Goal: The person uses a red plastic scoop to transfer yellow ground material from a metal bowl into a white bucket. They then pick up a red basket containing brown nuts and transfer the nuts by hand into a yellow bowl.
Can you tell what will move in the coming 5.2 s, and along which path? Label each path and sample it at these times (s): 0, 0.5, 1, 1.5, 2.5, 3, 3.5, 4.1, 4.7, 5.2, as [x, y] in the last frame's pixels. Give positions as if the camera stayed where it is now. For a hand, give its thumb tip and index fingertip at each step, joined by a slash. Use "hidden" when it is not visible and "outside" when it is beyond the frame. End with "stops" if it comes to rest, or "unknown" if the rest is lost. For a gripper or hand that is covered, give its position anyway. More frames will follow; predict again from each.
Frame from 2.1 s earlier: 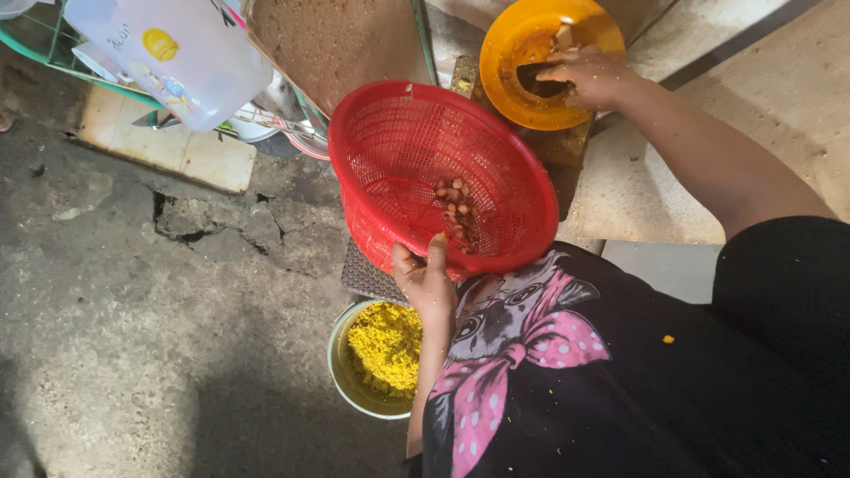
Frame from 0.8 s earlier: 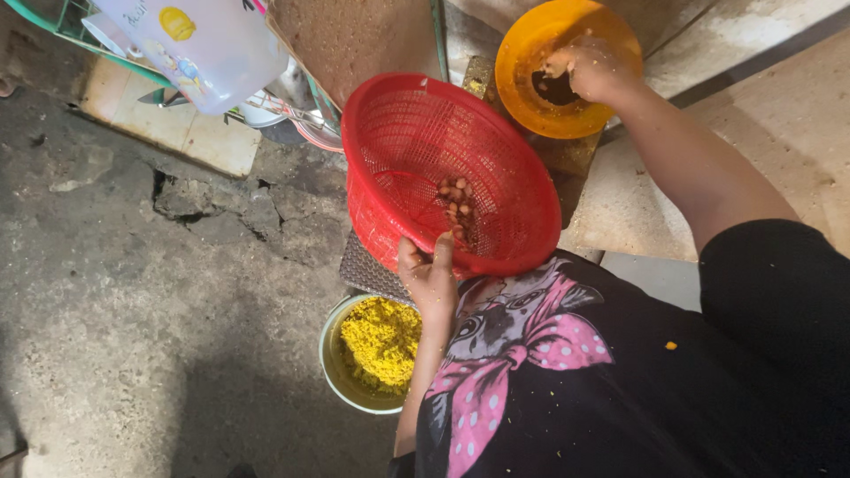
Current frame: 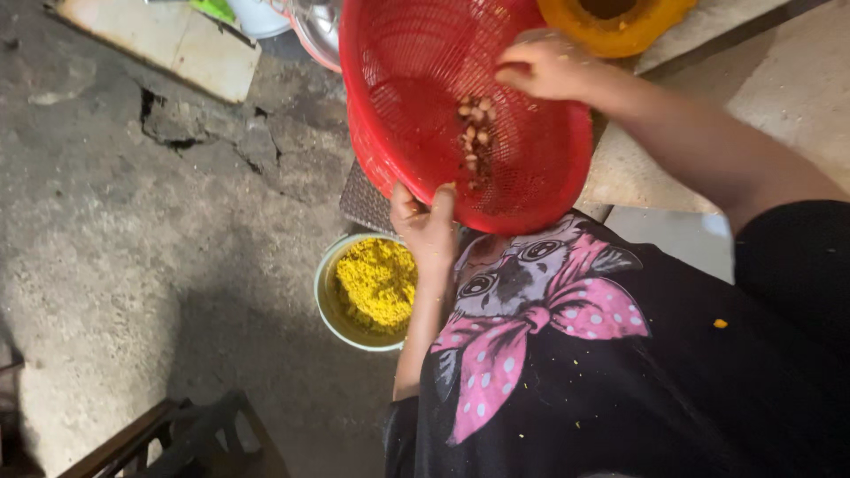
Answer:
red plastic basket: [462, 106] [469, 120] [488, 109] [479, 88] [495, 84] [481, 94] [474, 104] stops
handful of brown nuts: [475, 133] [453, 123] hidden hidden [513, 142] outside outside outside outside outside
left hand: [445, 186]/[433, 170] [445, 225]/[428, 223] [474, 241]/[453, 250] [482, 210]/[463, 214] [461, 191]/[446, 181] [456, 183]/[437, 176] [457, 189]/[444, 190] [467, 184]/[452, 180] stops
right hand: [501, 79]/[501, 65] [451, 89]/[454, 57] [465, 60]/[481, 13] [438, 152]/[442, 133] [457, 119]/[435, 144] [602, 6]/[587, 23] outside outside [576, 5]/outside outside

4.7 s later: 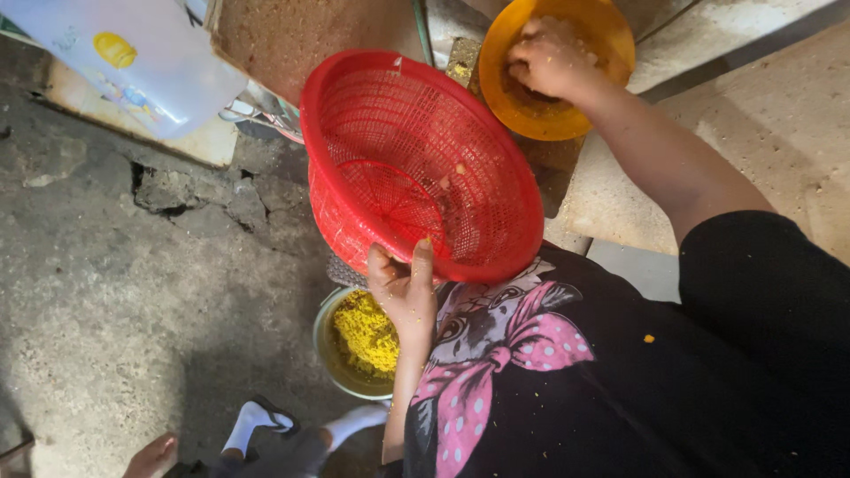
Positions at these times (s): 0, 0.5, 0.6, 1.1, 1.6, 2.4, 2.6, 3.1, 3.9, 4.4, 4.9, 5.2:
red plastic basket: [418, 169] [416, 171] [418, 172] [415, 172] [413, 175] [383, 207] [387, 215] [408, 215] [362, 213] [356, 206] [278, 254] [287, 252]
handful of brown nuts: [529, 32] [510, 54] hidden hidden hidden hidden hidden hidden hidden hidden hidden hidden
left hand: [423, 243]/[409, 245] [424, 245]/[411, 245] [424, 245]/[411, 245] [425, 248]/[412, 246] [426, 254]/[414, 249] [357, 306]/[334, 308] [351, 325]/[330, 327] [372, 319]/[349, 325] [411, 234]/[397, 245] [320, 259]/[308, 268] [264, 324]/[245, 326] [271, 322]/[247, 326]
right hand: [513, 73]/[512, 59] [514, 37]/[510, 33] [527, 56]/[511, 53] [568, 55]/[550, 48] [535, 73]/[511, 60] [412, 190]/[396, 156] [411, 188]/[404, 172] [393, 247]/[390, 215] [416, 269]/[415, 273] [523, 74]/[518, 94] unknown

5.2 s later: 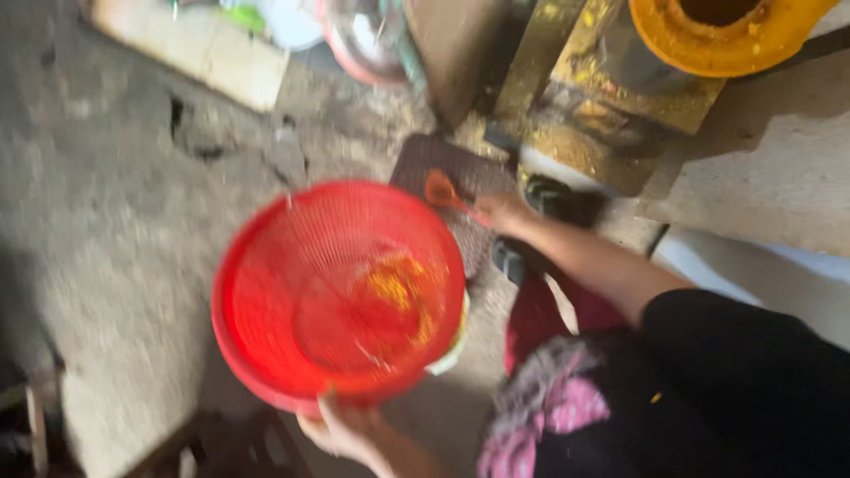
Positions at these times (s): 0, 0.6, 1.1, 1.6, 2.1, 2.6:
red plastic basket: [340, 295] [375, 241] [433, 259] stops
red plastic scoop: [449, 194] [510, 174] [813, 171] outside hidden hidden
yellow funnel-shaped bowl: [724, 24] [724, 24] [724, 24] outside outside outside
left hand: [327, 384]/[298, 384] [365, 349]/[344, 326] [374, 286]/[348, 301] [711, 86]/[749, 41] [754, 8]/outside [740, 25]/outside
right hand: [475, 213]/[479, 211] [527, 205]/[524, 194] [759, 199]/[756, 187] outside outside [711, 84]/[704, 73]

